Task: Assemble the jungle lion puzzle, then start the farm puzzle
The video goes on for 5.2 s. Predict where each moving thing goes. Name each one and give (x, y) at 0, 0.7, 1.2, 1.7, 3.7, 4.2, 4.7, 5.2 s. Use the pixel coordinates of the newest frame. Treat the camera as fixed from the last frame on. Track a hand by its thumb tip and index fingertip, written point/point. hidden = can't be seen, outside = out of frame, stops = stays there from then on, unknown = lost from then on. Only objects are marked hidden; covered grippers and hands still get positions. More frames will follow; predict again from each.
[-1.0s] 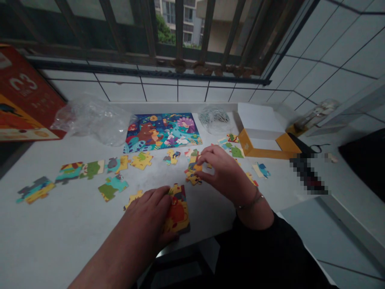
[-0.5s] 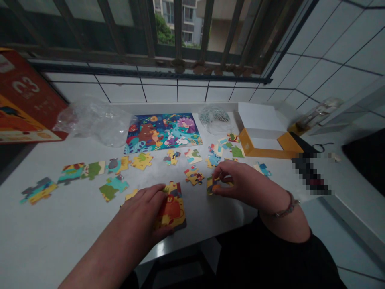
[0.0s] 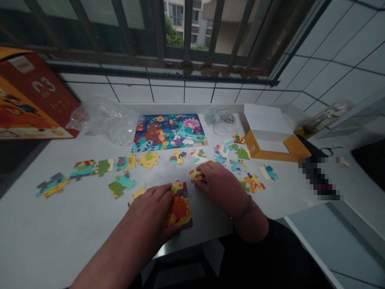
yellow puzzle piece with explorer's body: (197, 176) (201, 173) (202, 172) (174, 176) (147, 207) (149, 200) (144, 199) (148, 196)
yellow puzzle piece with explorer's hat: (178, 157) (178, 157) (178, 157) (178, 157) (120, 186) (120, 186) (130, 184) (146, 180)
left hand: (172, 227)/(175, 199) (185, 226)/(185, 198) (147, 201)/(145, 193) (146, 206)/(149, 189) (118, 198)/(117, 190) (117, 197)/(117, 188) (126, 194)/(127, 180) (136, 189)/(148, 181)
right hand: (199, 180)/(199, 174) (206, 178)/(201, 168) (204, 177)/(203, 165) (178, 173)/(181, 174) (144, 224)/(137, 212) (146, 217)/(146, 204) (149, 216)/(153, 207) (164, 200)/(169, 195)

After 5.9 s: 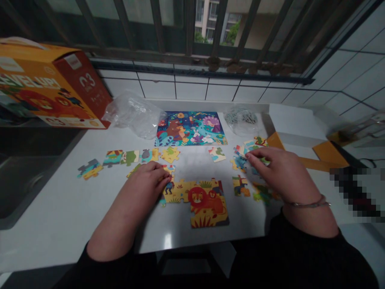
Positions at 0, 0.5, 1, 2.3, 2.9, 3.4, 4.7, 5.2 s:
right hand: (247, 156)/(246, 159) (287, 145)/(286, 155) (298, 148)/(296, 156) (194, 197)/(187, 187) (177, 220)/(170, 191) (178, 222)/(169, 189) (284, 149)/(281, 146) (265, 159)/(261, 155)

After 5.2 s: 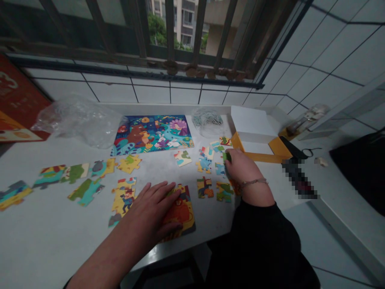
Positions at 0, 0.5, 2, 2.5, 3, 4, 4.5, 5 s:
puzzle piece with brown tree branches: (226, 141) (226, 141) (206, 150) (179, 171) (177, 176) (176, 179) stops
left hand: (174, 221)/(180, 193) (176, 221)/(179, 193) (178, 223)/(178, 197) (177, 224)/(178, 197) (178, 223)/(178, 200) stops
right hand: (228, 160)/(226, 155) (225, 162)/(226, 160) (203, 152)/(206, 149) (179, 172)/(179, 168) (180, 178)/(178, 172) (222, 135)/(218, 138) (225, 134)/(220, 136) (221, 136)/(217, 138)

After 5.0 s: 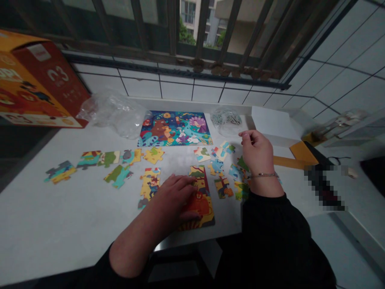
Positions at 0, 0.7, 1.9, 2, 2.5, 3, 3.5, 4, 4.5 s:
left hand: (196, 216)/(197, 193) (192, 209)/(194, 190) (188, 210)/(191, 192) (187, 211)/(190, 193) (187, 212)/(191, 193) (188, 212)/(190, 193) (185, 205)/(188, 192) (134, 173)/(130, 171) (144, 173)/(141, 176)

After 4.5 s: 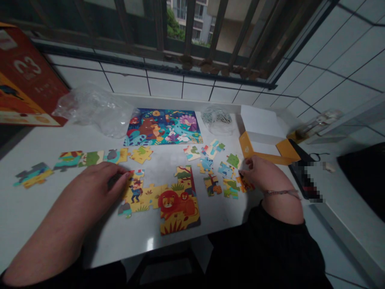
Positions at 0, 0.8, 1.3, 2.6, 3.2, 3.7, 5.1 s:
green treetop corner puzzle piece: (233, 161) (225, 150) (196, 164) (185, 162) stops
partly assembled lion puzzle: (176, 206) (178, 206) (180, 212) stops
left hand: (130, 174)/(127, 177) (166, 193)/(169, 190) (172, 203)/(173, 203) (172, 203)/(172, 199) (172, 212)/(174, 201) (171, 240)/(179, 200) (132, 199)/(133, 188)
right hand: (242, 172)/(245, 166) (229, 151)/(231, 150) (200, 164)/(198, 155) (182, 167)/(182, 143) (196, 160)/(189, 164) (199, 157)/(190, 162) (219, 145)/(215, 144)

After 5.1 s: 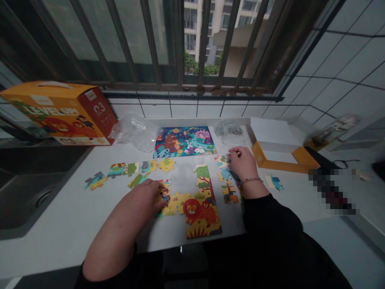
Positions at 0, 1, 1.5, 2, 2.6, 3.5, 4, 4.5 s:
cream and turquoise edge puzzle piece: (229, 152) (229, 152) (239, 152) (219, 148) (190, 169) stops
left hand: (162, 200)/(162, 192) (159, 207)/(164, 191) (159, 208)/(164, 192) (160, 206)/(164, 192) (180, 186)/(182, 180) (197, 194)/(197, 177) (201, 211)/(202, 186) (200, 226)/(210, 206)
right hand: (233, 154)/(229, 153) (240, 156)/(239, 145) (239, 155)/(243, 150) (223, 149)/(223, 145) (207, 154)/(206, 157) (203, 166)/(203, 165) (203, 167)/(203, 166) (210, 152)/(212, 158)

